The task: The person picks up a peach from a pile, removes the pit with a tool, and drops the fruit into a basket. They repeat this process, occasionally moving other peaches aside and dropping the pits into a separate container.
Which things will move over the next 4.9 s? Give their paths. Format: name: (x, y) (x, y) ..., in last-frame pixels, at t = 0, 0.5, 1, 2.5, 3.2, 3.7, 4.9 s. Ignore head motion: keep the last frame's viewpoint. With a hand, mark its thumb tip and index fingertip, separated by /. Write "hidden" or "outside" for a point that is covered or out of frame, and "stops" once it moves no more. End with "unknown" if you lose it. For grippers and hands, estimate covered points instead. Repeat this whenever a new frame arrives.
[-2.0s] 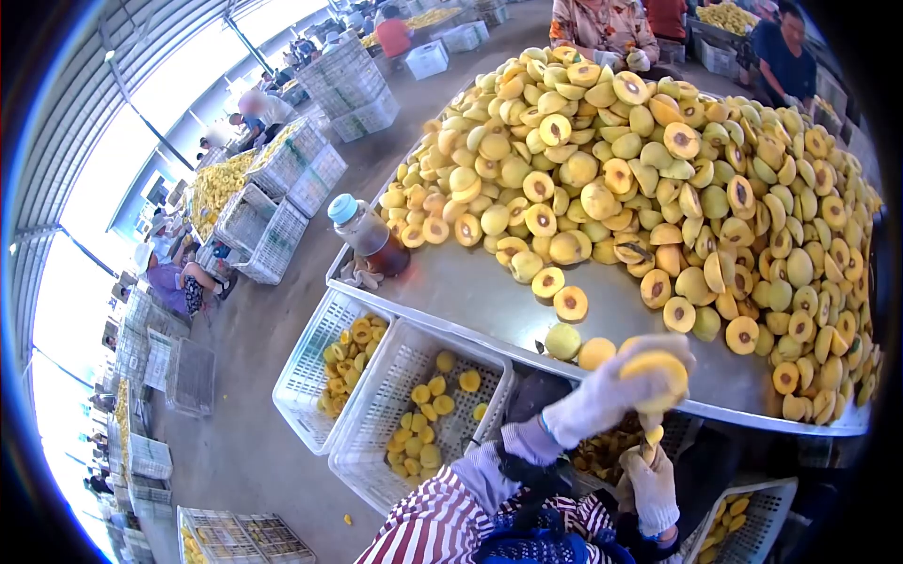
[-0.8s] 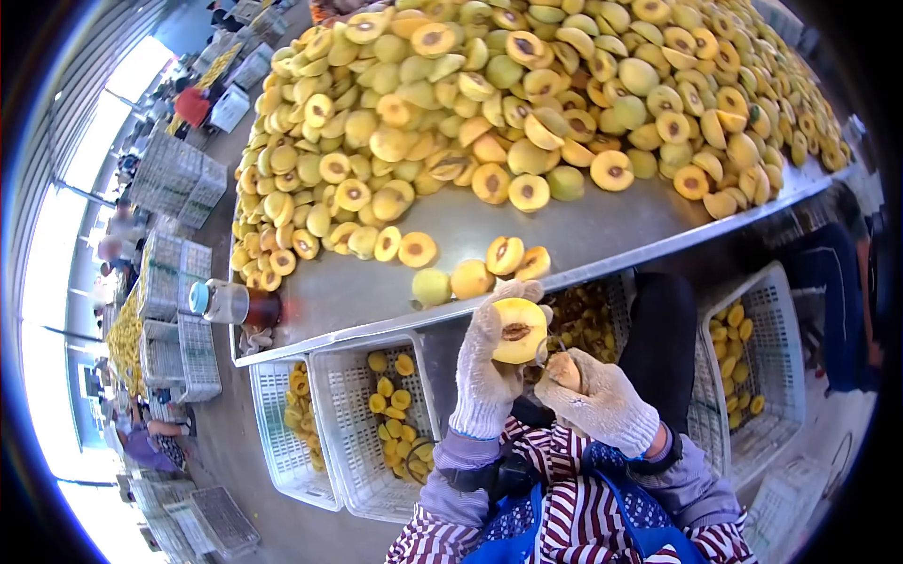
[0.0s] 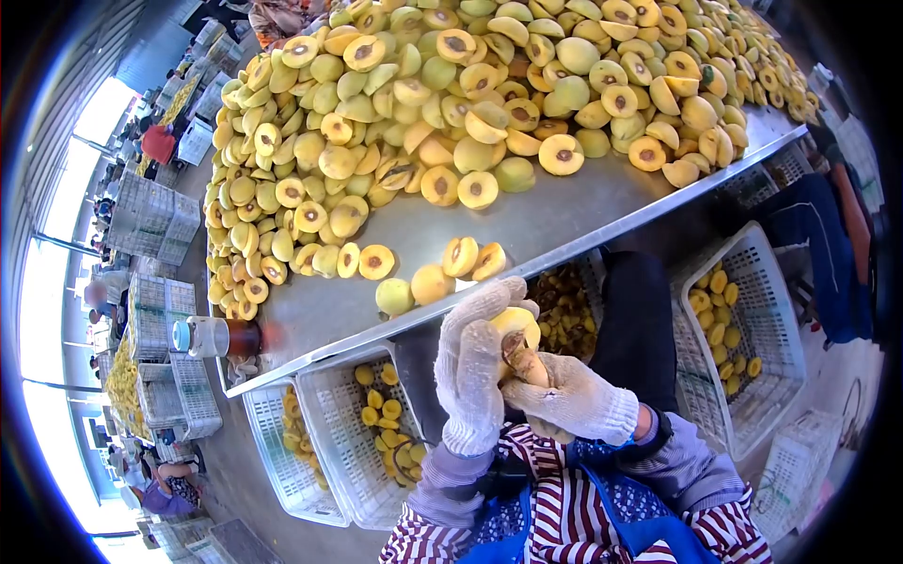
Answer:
pitting tool with wooden handle: (526, 362) (555, 359) hidden (532, 329) (537, 368) (552, 373) (549, 367)
yellow peach half: (460, 257) (460, 257) (460, 257) (508, 299) (519, 334) (525, 354) (527, 347)
left hand: (481, 336)/(497, 296) (542, 326)/(530, 287) (569, 360)/(575, 316) (486, 278)/(504, 254) (473, 303)/(518, 277) (481, 345)/(527, 299) (486, 317)/(516, 287)
right hand: (502, 392)/(499, 389) (526, 392)/(548, 411) (558, 393)/(556, 417) (507, 351)/(511, 353) (512, 393)/(516, 378) (524, 405)/(523, 392) (522, 394)/(533, 373)

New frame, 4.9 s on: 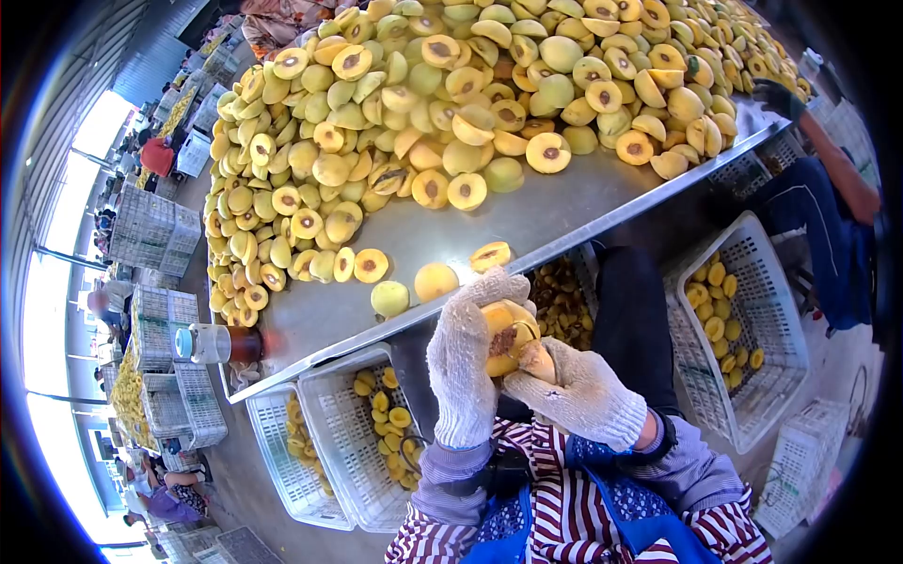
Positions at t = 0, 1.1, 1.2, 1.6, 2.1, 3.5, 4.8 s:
pitting tool with wooden handle: (535, 360) (561, 390) (561, 389) (546, 398) (517, 372) (553, 348) (521, 361)
yellow peach half: (508, 338) hidden hidden (398, 363) hidden hidden hidden
orange-yellow peach half: (436, 282) (436, 282) (436, 282) (436, 282) (435, 253) (518, 314) (532, 327)
left hand: (464, 309)/(498, 281) (593, 344)/(594, 305) (586, 346)/(594, 309) (361, 337)/(388, 321) (442, 255)/(418, 244) (535, 298)/(518, 259) (470, 292)/(521, 272)
right hand: (507, 387)/(520, 367) (556, 412)/(542, 430) (564, 413)/(546, 432) (540, 438)/(553, 447) (506, 408)/(509, 409) (525, 381)/(534, 393) (513, 395)/(517, 412)

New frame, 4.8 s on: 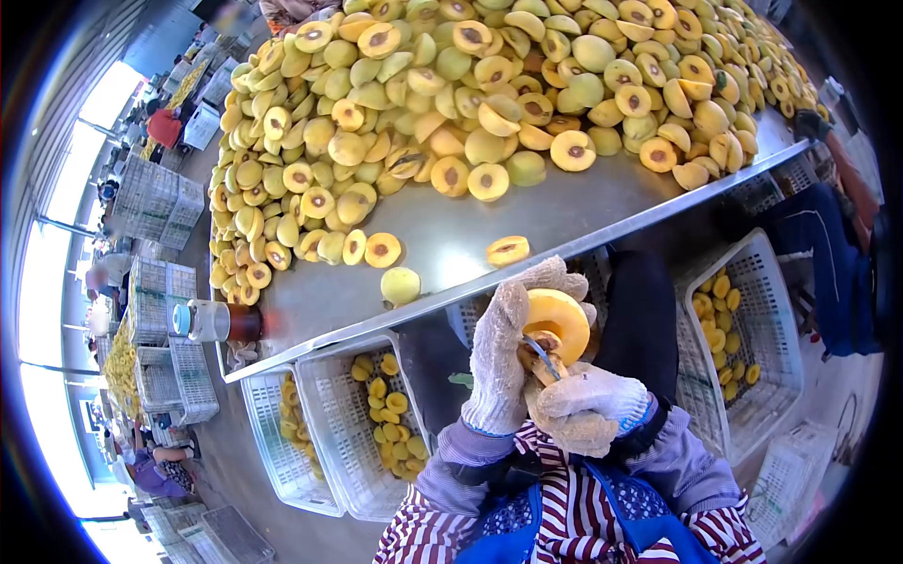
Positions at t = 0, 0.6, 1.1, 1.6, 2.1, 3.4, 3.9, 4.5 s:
pitting tool with wooden handle: (546, 362) (529, 352) (527, 322) (510, 317) (513, 322) (563, 315) (577, 331) (533, 366)
yellow peach half: hidden hidden hidden hidden (394, 205) (505, 339) (508, 331) (497, 347)
orange-yellow peach half: hidden hidden hidden (380, 206) (456, 229) stops
yellow peach half: (354, 247) (354, 247) (378, 252) (466, 208) stops
yellow peach half: (382, 250) (382, 250) (408, 250) (485, 234) stops
left hand: (507, 289)/(553, 271) (353, 341)/(333, 325) (366, 229)/(351, 228) (360, 183)/(351, 174) (404, 206)/(383, 201) (525, 358)/(515, 306) (507, 330)/(506, 300) (447, 330)/(480, 293)
right hand: (536, 397)/(537, 414) (523, 397)/(534, 403) (518, 359)/(530, 372) (502, 355)/(517, 365) (507, 354)/(513, 357) (543, 340)/(553, 343) (560, 356)/(564, 341) (517, 398)/(534, 365)

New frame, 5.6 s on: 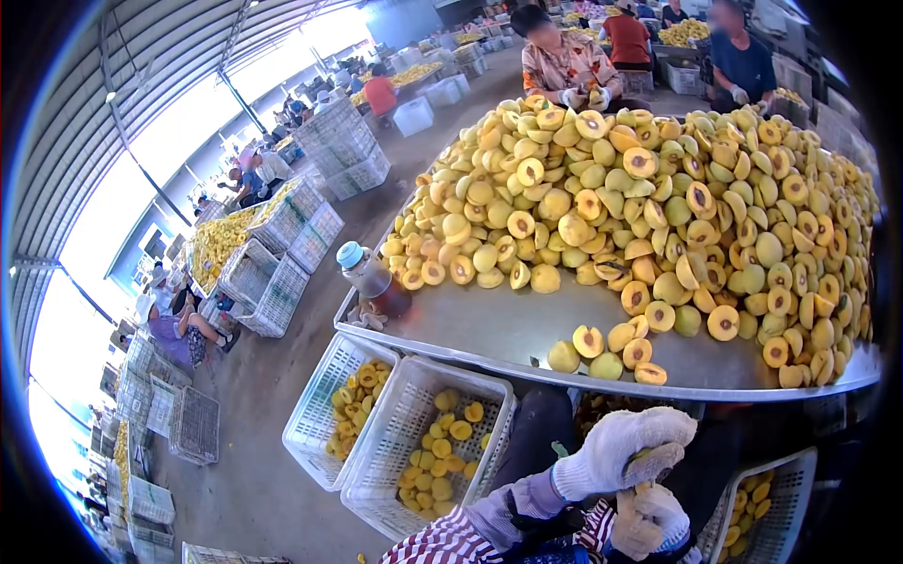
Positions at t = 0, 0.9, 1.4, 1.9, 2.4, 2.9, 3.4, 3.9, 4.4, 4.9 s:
pitting tool with wooden handle: (642, 488) (651, 450) (647, 435) (647, 438) (656, 453) (644, 471) (643, 456) (659, 432) (653, 451) (662, 464)
yellow peach half: (588, 341) (594, 339) (599, 337) (641, 411) (665, 425) (663, 440) hidden hidden hidden hidden
orange-yellow peach half: (621, 337) (621, 337) (621, 337) (621, 337) (621, 337) (621, 337) (621, 337) (655, 380) (664, 424) (676, 440)
left hand: (675, 453)/(683, 427) (606, 333)/(602, 323) (607, 316)/(606, 312) (641, 372)/(651, 367) (669, 399)/(676, 391) (677, 386)/(691, 406) (630, 353)/(607, 329) (663, 344)/(676, 350) (695, 375)/(694, 406) (697, 408)/(692, 417)
right hand: (633, 494)/(630, 508) (634, 470)/(633, 480) (626, 453)/(627, 459) (631, 445)/(634, 449) (641, 461)/(629, 470) (635, 491)/(622, 506) (632, 469)/(623, 469) (646, 441)/(643, 442) (643, 460)/(639, 461) (646, 477)/(641, 495)

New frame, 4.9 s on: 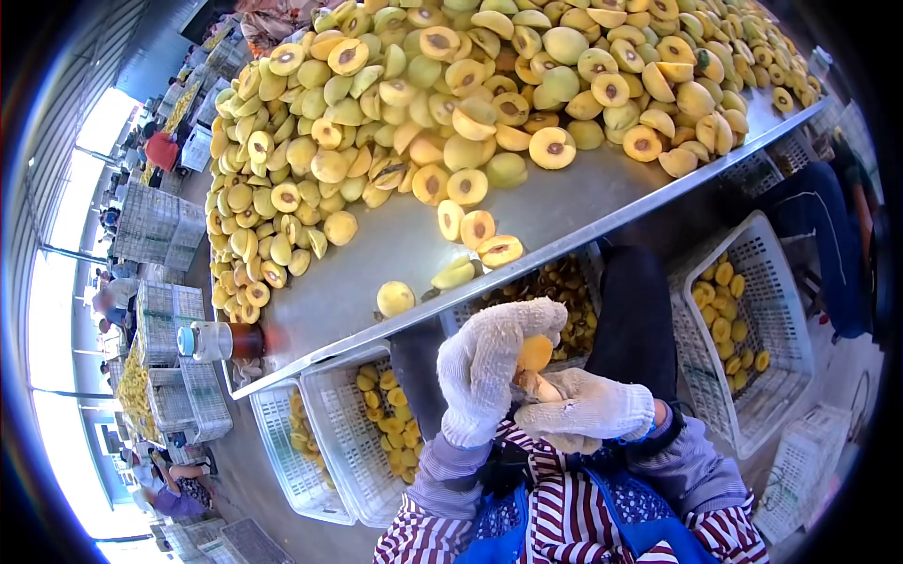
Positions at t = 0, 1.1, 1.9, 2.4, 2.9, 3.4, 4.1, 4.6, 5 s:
pitting tool with wooden handle: (536, 386) (535, 362) (508, 338) (531, 378) (523, 411) (499, 403) (519, 348) (528, 319) (528, 345)
yellow peach half: (450, 220) (455, 224) (486, 310) (528, 334) (509, 352) (281, 381) hidden hidden hidden
green peach half: (453, 275) (453, 275) (453, 275) (453, 275) (453, 275) (453, 275) (465, 308) (485, 336) (459, 320)
left hand: (507, 329)/(537, 316) (459, 234)/(455, 206) (430, 288)/(469, 258) (505, 309)/(527, 295) (449, 291)/(528, 296) (450, 303)/(423, 279) (462, 332)/(457, 283) (489, 356)/(439, 290) (402, 325)/(441, 274)
right hand: (517, 419)/(534, 432) (517, 391)/(519, 392) (486, 363)/(497, 335) (504, 412)/(518, 430) (521, 441)/(515, 458) (482, 434)/(499, 444) (505, 368)/(527, 356) (505, 349)/(503, 333) (501, 371)/(506, 352)

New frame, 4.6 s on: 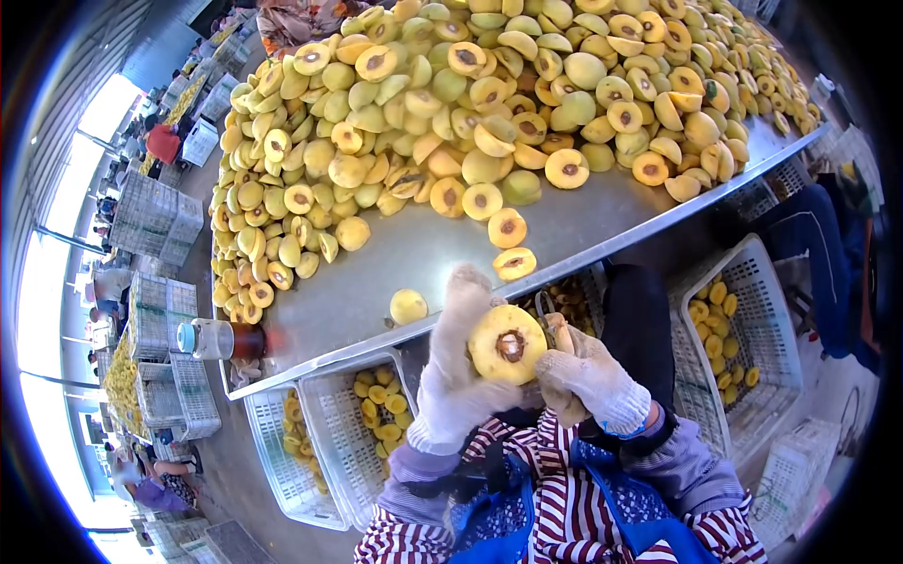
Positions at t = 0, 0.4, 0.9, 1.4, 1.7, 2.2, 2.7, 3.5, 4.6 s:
pitting tool with wooden handle: (556, 329) (553, 353) (541, 373) (554, 368) (560, 370) (576, 397) (571, 388) (525, 378) (570, 342)
green peach half: (506, 344) (483, 330) (523, 346) (554, 329) (566, 331) (581, 350) (589, 354) hidden hidden
pale yellow-green peach half: (408, 306) (408, 306) (408, 306) (408, 306) (408, 306) (408, 306) (408, 306) (408, 306) (504, 325)
left hand: (523, 361)/(477, 299) (450, 331)/(474, 284) (496, 350)/(511, 299) (540, 307)/(541, 286) (566, 320)/(556, 287) (601, 365)/(605, 321) (554, 321)/(594, 305) (401, 325)/(375, 313) (469, 306)/(493, 276)
right hand: (536, 355)/(531, 341) (529, 376)/(531, 359) (520, 403)/(528, 379) (529, 391)/(532, 401) (536, 394)/(531, 407) (576, 408)/(576, 438) (562, 410)/(559, 437) (517, 411)/(525, 429) (557, 358)/(558, 351)

